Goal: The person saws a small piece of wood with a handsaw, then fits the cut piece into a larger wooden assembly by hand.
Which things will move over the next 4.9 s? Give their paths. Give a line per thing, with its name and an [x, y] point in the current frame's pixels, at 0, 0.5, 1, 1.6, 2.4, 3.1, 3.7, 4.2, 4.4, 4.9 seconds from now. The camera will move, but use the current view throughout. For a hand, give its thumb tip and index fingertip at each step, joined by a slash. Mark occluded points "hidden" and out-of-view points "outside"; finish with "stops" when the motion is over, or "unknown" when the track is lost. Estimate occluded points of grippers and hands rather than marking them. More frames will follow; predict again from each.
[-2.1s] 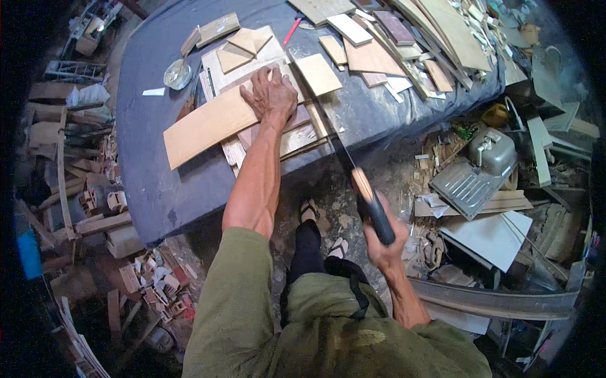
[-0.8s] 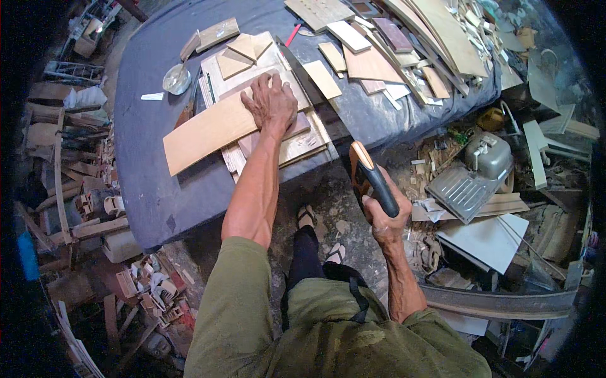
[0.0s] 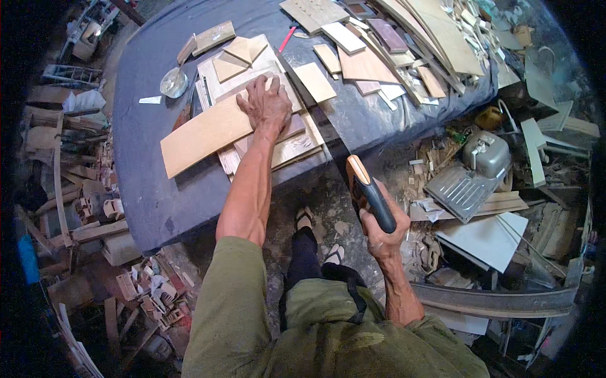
handsaw with blue blade and black-orange handle: [333, 146] [346, 187] [344, 181] [342, 162] [337, 155] [348, 175] [344, 174] [338, 151] [336, 146] [344, 159]
right hand: [365, 212]/[373, 180] [374, 260]/[382, 233] [369, 254]/[375, 227] [366, 234]/[376, 205] [366, 227]/[373, 195] [375, 247]/[384, 220] [374, 238]/[380, 210] [370, 219]/[377, 189] [368, 216]/[374, 186] [378, 231]/[385, 201]

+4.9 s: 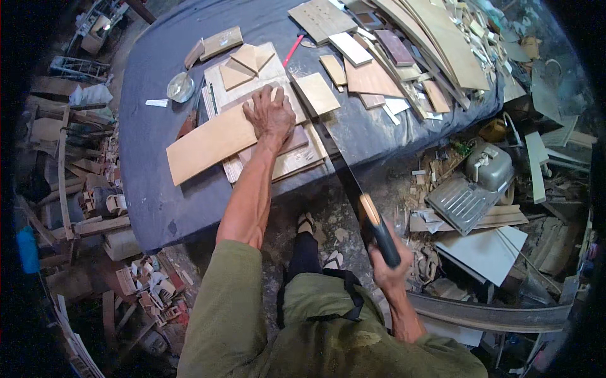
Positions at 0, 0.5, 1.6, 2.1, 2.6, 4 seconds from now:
handsaw with blue blade and black-orange handle: [346, 174] [346, 182] [327, 139] [331, 138] [327, 134] [326, 141]
right hand: [374, 245]/[382, 217] [370, 252]/[378, 223] [357, 219]/[365, 188] [362, 217]/[369, 186] [354, 209]/[361, 179] [352, 218]/[362, 186]

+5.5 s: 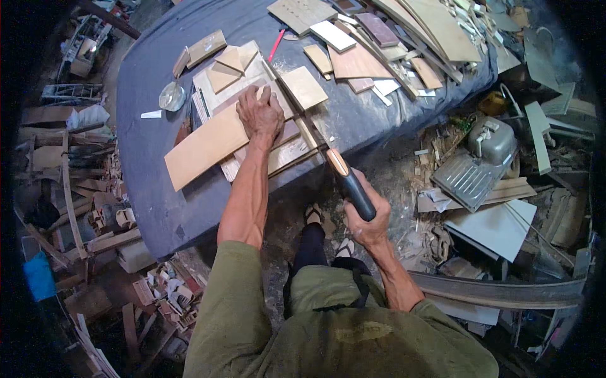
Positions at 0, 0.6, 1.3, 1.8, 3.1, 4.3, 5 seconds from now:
handsaw with blue blade and black-orange handle: [318, 134] [336, 173] [341, 169] [339, 180] [336, 178] [327, 159] [319, 139]
right hand: [349, 203]/[354, 170] [367, 237]/[370, 209] [376, 239]/[381, 212] [369, 248]/[376, 219] [365, 246]/[374, 219] [363, 230]/[368, 198] [352, 209]/[355, 177]

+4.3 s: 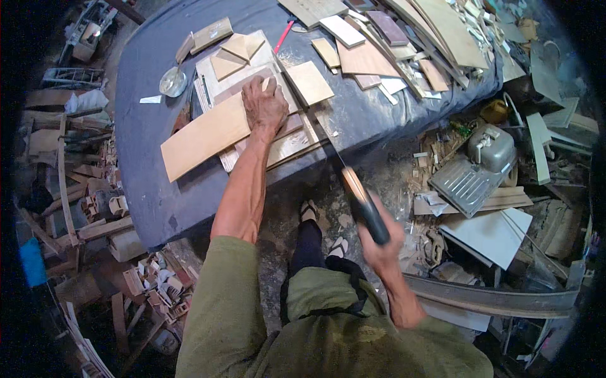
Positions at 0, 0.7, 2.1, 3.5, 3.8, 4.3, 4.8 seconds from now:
handsaw with blue blade and black-orange handle: [332, 151] [325, 130] [336, 153] [348, 173] [335, 156] [345, 171] [335, 151]
right hand: [365, 226]/[372, 193] [354, 204]/[359, 171] [373, 230]/[379, 197] [376, 243]/[382, 212] [366, 228]/[373, 195] [373, 237]/[381, 207] [370, 220]/[376, 189]

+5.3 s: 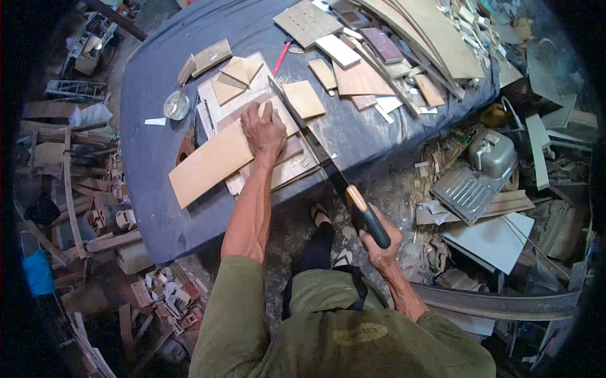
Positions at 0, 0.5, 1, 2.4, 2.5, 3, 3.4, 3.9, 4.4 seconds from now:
handsaw with blue blade and black-orange handle: [331, 168] [352, 136] [343, 110] [353, 83] [348, 84] [348, 73] [354, 69] [354, 80] [351, 69]
left hand: [275, 113]/[271, 104] [276, 116]/[270, 104] [278, 117]/[272, 106] [326, 85]/[329, 89] [322, 86]/[315, 81] [347, 90]/[320, 80] [317, 111]/[311, 99] [290, 95]/[284, 71] [304, 93]/[299, 74]
right hand: [364, 229]/[369, 201] [388, 190]/[395, 203] [389, 160]/[394, 171] [402, 149]/[407, 163] [398, 150]/[403, 164] [395, 143]/[400, 158] [391, 126]/[394, 136] [385, 133]/[392, 135] [381, 134]/[395, 122]

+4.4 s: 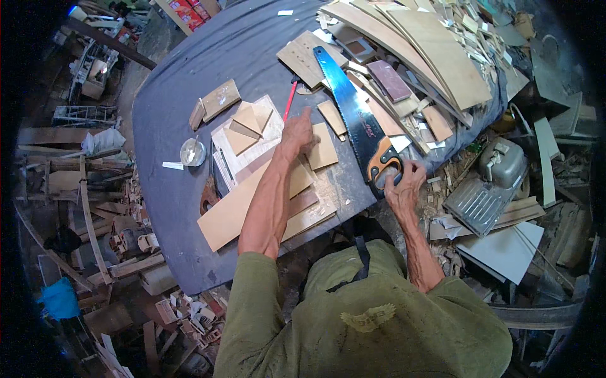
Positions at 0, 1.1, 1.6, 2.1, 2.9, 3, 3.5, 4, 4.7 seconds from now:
handsaw with blue blade and black-orange handle: [361, 125] [349, 122] stops
small rectangular plywood piece: [322, 148] [308, 155] [301, 161] [296, 157] [294, 153] [289, 158] [304, 163] [286, 151] [283, 162]
purple sanding block: [388, 80] [388, 80] [384, 77] [313, 131] [306, 124] [301, 137] [322, 133] [314, 165] [293, 123]
left hand: [317, 136]/[310, 116] [302, 153]/[303, 147] [296, 158]/[295, 154] [304, 152]/[304, 148] [292, 166]/[286, 149] [292, 167]/[286, 151] [294, 171]/[292, 160] [285, 156]/[282, 146] [275, 163]/[272, 149]
right hand: [392, 175]/[405, 161] [337, 137]/[337, 140] [384, 96]/[400, 82] [327, 148]/[325, 125] [311, 149]/[309, 129] [312, 156]/[308, 134] [334, 142]/[324, 136] [312, 183]/[314, 152] [296, 143]/[299, 122]

